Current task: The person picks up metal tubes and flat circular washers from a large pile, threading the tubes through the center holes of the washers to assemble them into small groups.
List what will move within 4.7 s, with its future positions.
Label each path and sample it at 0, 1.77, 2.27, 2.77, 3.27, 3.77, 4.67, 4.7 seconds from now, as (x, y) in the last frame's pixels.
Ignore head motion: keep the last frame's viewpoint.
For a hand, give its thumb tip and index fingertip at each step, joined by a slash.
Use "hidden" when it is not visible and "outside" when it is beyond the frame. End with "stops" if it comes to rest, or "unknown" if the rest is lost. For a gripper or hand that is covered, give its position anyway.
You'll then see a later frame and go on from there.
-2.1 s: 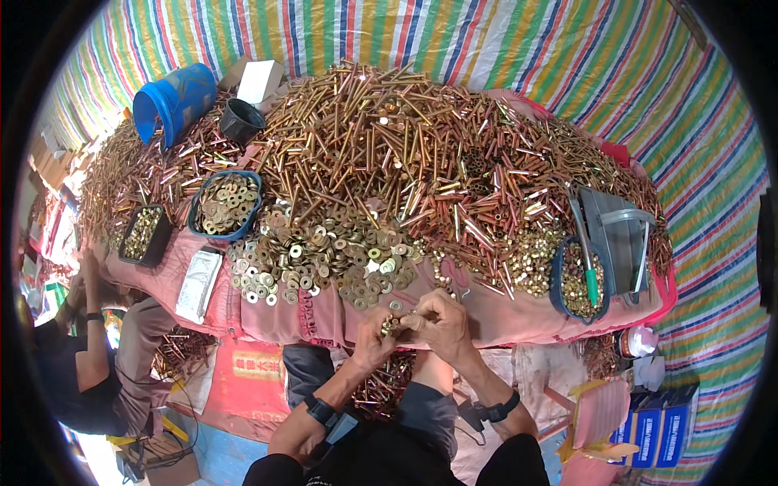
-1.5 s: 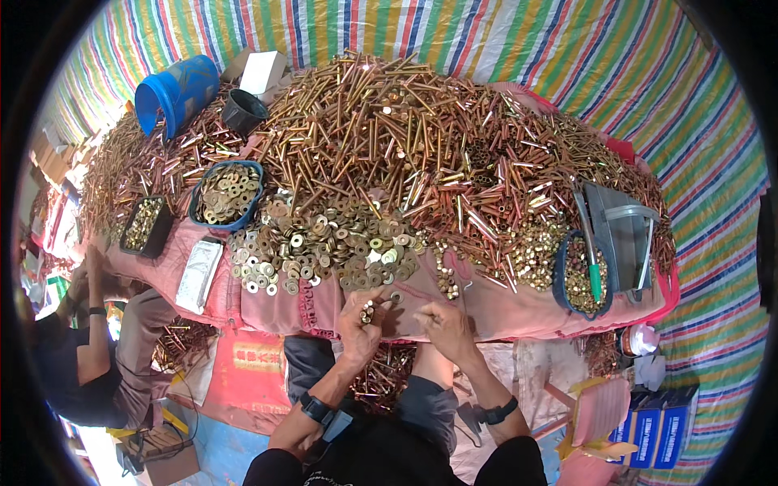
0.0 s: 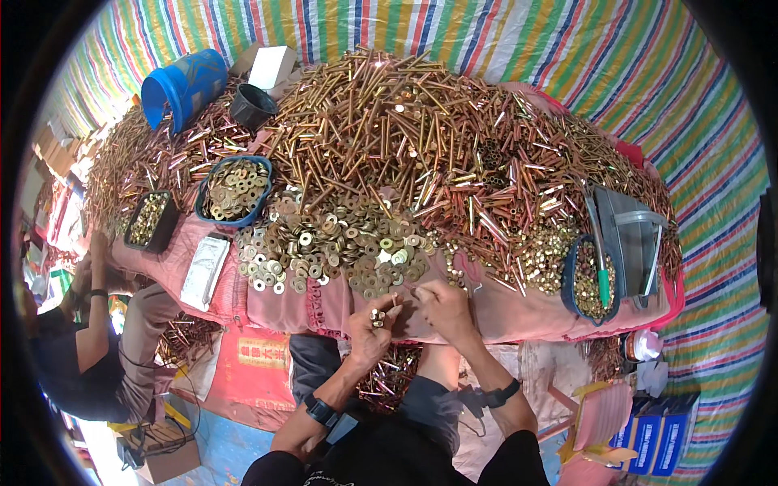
small brass nuts: hidden hidden hidden hidden (438, 284) (410, 295) (419, 303) (419, 302)
right hand: (414, 291)/(418, 287) (420, 284)/(432, 252) (407, 302)/(404, 288) (459, 275)/(465, 275) (422, 288)/(421, 280) (406, 302)/(403, 288) (398, 311)/(408, 294) (398, 311)/(409, 295)

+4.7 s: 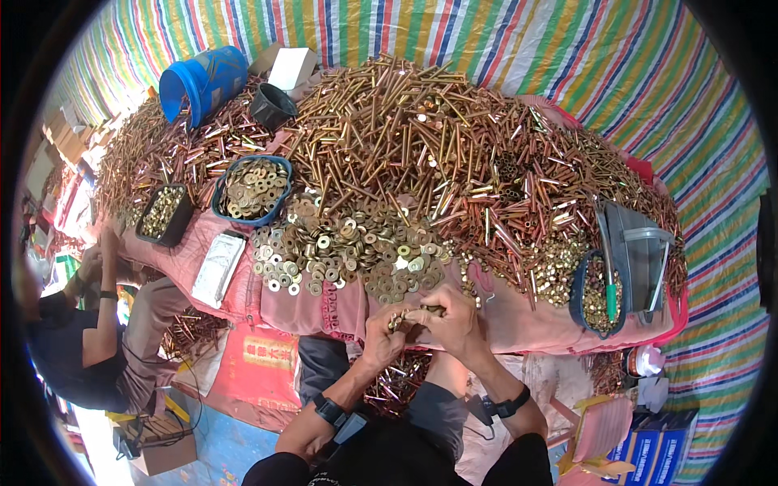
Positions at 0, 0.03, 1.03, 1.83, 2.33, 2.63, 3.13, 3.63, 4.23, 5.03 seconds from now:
copper-colored metal tube: hidden hidden hidden hidden hidden hidden (481, 254) (424, 299) hidden hidden
right hand: (412, 317)/(423, 301) (412, 318)/(424, 302) (428, 316)/(430, 313) (436, 285)/(440, 289) (420, 304)/(420, 313) (439, 285)/(441, 280) (467, 255)/(470, 247) (430, 292)/(437, 276) (407, 317)/(408, 300) (464, 283)/(468, 280)

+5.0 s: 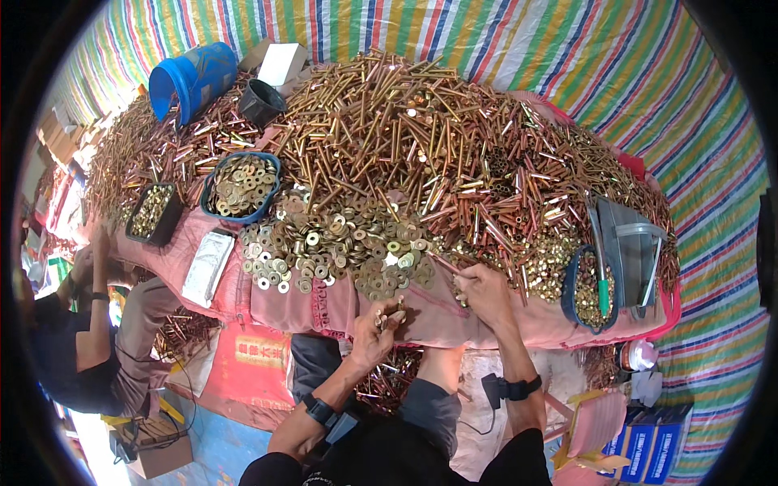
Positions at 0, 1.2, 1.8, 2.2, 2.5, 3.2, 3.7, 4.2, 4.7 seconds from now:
bunch of metal bolts: (382, 318) (385, 322) (384, 323) (385, 323) (384, 323) (404, 319) (403, 317) (361, 309) (389, 306)
left hand: (399, 315)/(398, 302) (396, 316)/(401, 308) (393, 320)/(399, 312) (396, 319)/(400, 311) (395, 321)/(400, 312) (413, 323)/(411, 313) (410, 317)/(412, 304) (378, 300)/(365, 286) (402, 298)/(395, 284)
right hand: (455, 279)/(459, 276) (404, 305)/(406, 295) (399, 313)/(411, 302) (395, 316)/(410, 305) (399, 316)/(415, 305) (419, 308)/(424, 299) (424, 298)/(427, 288) (401, 289)/(402, 278) (411, 280)/(414, 274)

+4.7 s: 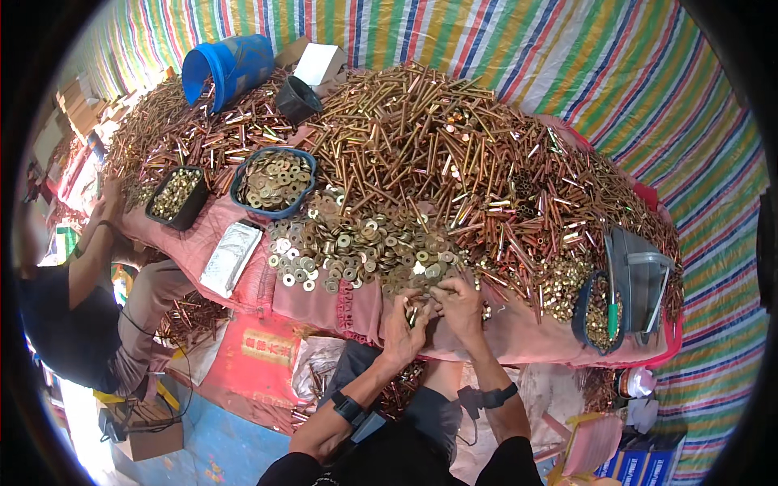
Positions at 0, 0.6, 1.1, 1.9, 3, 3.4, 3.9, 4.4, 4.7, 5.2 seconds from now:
flat metal washer: (433, 290) (424, 313) hidden hidden hidden hidden hidden hidden hidden hidden
left hand: (424, 307)/(419, 292) (424, 316)/(433, 311) (418, 316)/(419, 288) (415, 325)/(424, 302) (416, 320)/(423, 303) (418, 319)/(422, 303) (416, 320)/(425, 307) stops
right hand: (433, 290)/(437, 285) (426, 307)/(425, 304) (492, 292)/(498, 286) (425, 306)/(434, 277) (449, 296)/(441, 288) (429, 306)/(425, 295) (426, 309)/(432, 300) (422, 313)/(429, 306) stops

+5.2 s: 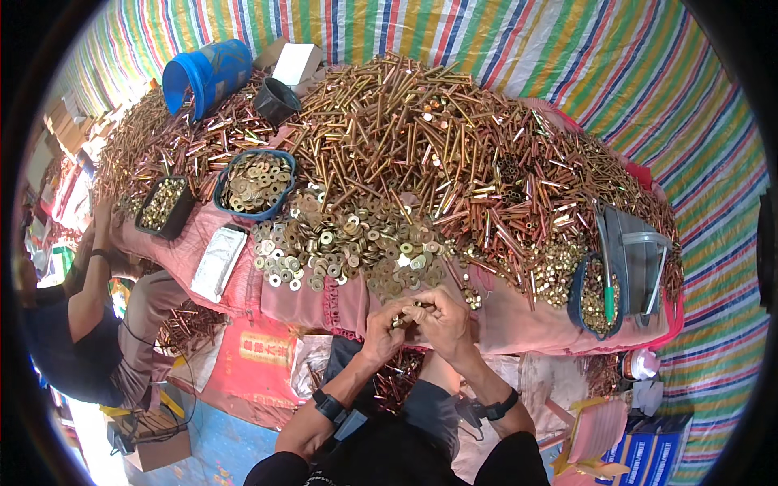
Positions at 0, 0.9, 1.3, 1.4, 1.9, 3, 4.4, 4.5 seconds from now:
bunch of metal bolts: (397, 321) (398, 321) (397, 320) (398, 321) (390, 312) (414, 316) (412, 320) (412, 325)
left hand: (405, 317)/(413, 303) (402, 322)/(413, 302) (404, 321)/(412, 302) (404, 320)/(414, 304) (408, 307)/(406, 283) (419, 312)/(419, 280) (413, 323)/(423, 298) (413, 325)/(424, 304)
right hand: (410, 308)/(414, 302) (407, 310)/(417, 302) (407, 312)/(420, 305) (408, 311)/(423, 306) (429, 308)/(434, 304) (413, 295)/(417, 296) (426, 275)/(427, 263) (404, 281)/(408, 276)

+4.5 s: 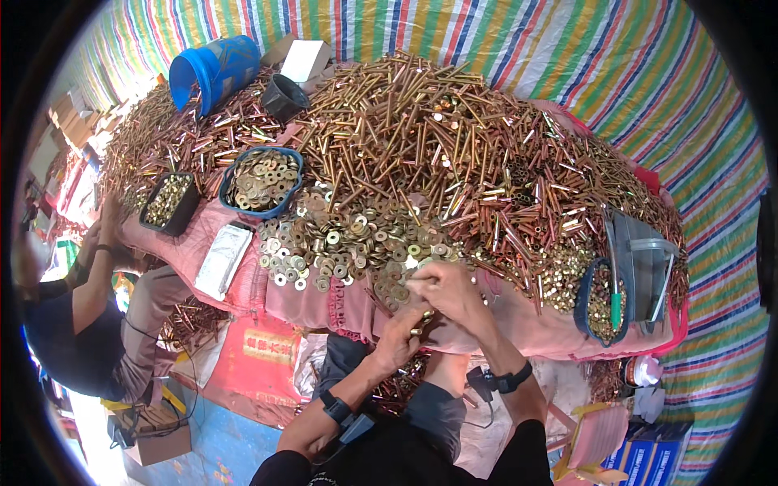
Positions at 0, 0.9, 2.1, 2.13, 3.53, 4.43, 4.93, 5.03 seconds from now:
right hand: (411, 283)/(415, 278) (444, 287)/(452, 264) (461, 267)/(464, 259) (462, 262)/(466, 256) (430, 307)/(423, 293) (426, 309)/(428, 299) (413, 315)/(426, 301) (415, 316)/(426, 303)

